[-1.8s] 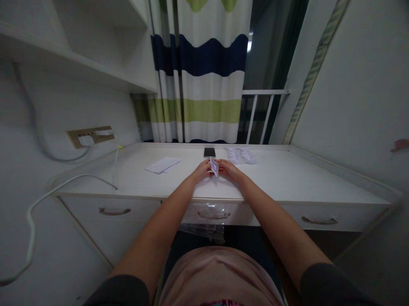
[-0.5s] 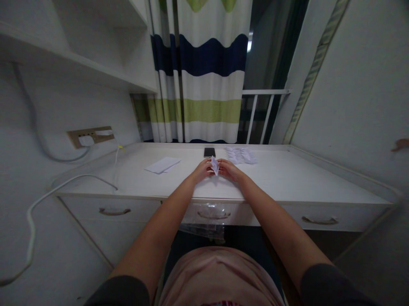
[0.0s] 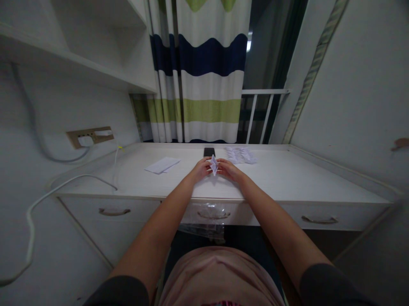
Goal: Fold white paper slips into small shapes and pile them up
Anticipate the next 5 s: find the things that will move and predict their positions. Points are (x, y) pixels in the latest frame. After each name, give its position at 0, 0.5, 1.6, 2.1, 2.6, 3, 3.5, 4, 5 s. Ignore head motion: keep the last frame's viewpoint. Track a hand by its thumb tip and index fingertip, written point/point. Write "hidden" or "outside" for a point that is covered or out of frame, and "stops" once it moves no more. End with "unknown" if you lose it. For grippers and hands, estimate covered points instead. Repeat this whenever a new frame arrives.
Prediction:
folded white paper boat: (213, 166) (213, 166) (212, 168) (212, 168) (214, 167) (214, 167) (218, 159) (224, 157) (254, 141)
left hand: (212, 165)/(213, 159) (214, 164)/(215, 159) (213, 166)/(214, 161) (213, 166)/(215, 161) (216, 171)/(217, 163) (215, 170)/(216, 162) (215, 162)/(213, 162) (220, 158)/(218, 159) (250, 140)/(249, 140)
right hand: (215, 165)/(216, 163) (216, 165)/(216, 163) (215, 169)/(215, 164) (214, 169)/(215, 164) (215, 166)/(216, 162) (215, 166)/(216, 162) (219, 159)/(222, 153) (228, 150)/(229, 155) (261, 139)/(260, 141)

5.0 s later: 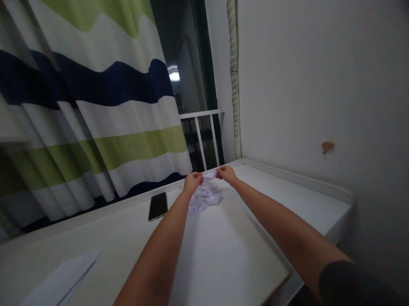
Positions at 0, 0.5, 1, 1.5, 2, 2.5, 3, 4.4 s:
white paper slip: (58, 282) (58, 282) (58, 282) (58, 282) (58, 282) (58, 282) (58, 282) (41, 301)
left hand: (204, 177)/(203, 176) (207, 170)/(208, 169) (209, 172)/(211, 173) (208, 172)/(211, 173) (205, 171)/(209, 171) (182, 177)/(185, 177) (184, 215)/(179, 214) (49, 292)/(59, 284)
right hand: (216, 170)/(216, 173) (218, 165)/(218, 166) (221, 170)/(219, 172) (220, 170)/(220, 171) (222, 168)/(221, 170) (225, 171)/(225, 172) (229, 183)/(228, 183) (170, 242)/(169, 246)

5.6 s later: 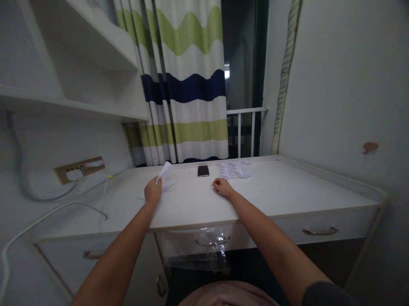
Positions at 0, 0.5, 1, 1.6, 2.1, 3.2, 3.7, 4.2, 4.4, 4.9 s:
white paper slip: (163, 174) (211, 175) (209, 177) (210, 182) stops
left hand: (161, 177)/(161, 176) (208, 172)/(213, 174) (205, 178)/(204, 178) (203, 179)/(205, 176) (208, 181)/(204, 172) (210, 181)/(205, 176) stops
right hand: (214, 184)/(213, 186) (216, 175)/(217, 177) (217, 177)/(218, 178) (219, 177)/(216, 175) (216, 179)/(217, 170) (215, 180)/(215, 174) (215, 179)/(216, 177) stops

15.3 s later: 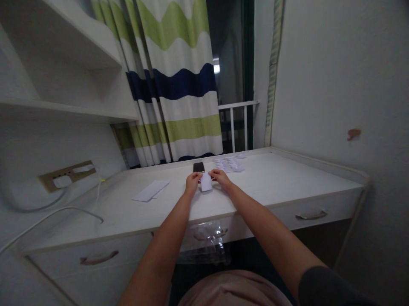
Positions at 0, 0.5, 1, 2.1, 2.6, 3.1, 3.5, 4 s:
left hand: (204, 174)/(201, 178) (202, 174)/(200, 177) (199, 172)/(198, 177) (196, 172)/(195, 176) (197, 169)/(198, 172) (202, 170)/(202, 174) (207, 174)/(201, 177) (210, 177)/(203, 178)
right hand: (207, 173)/(210, 176) (207, 175)/(209, 176) (205, 178)/(207, 178) (203, 182)/(206, 182) (206, 180)/(206, 180) (205, 181)/(204, 182) (205, 172)/(205, 178) (206, 172)/(206, 177)

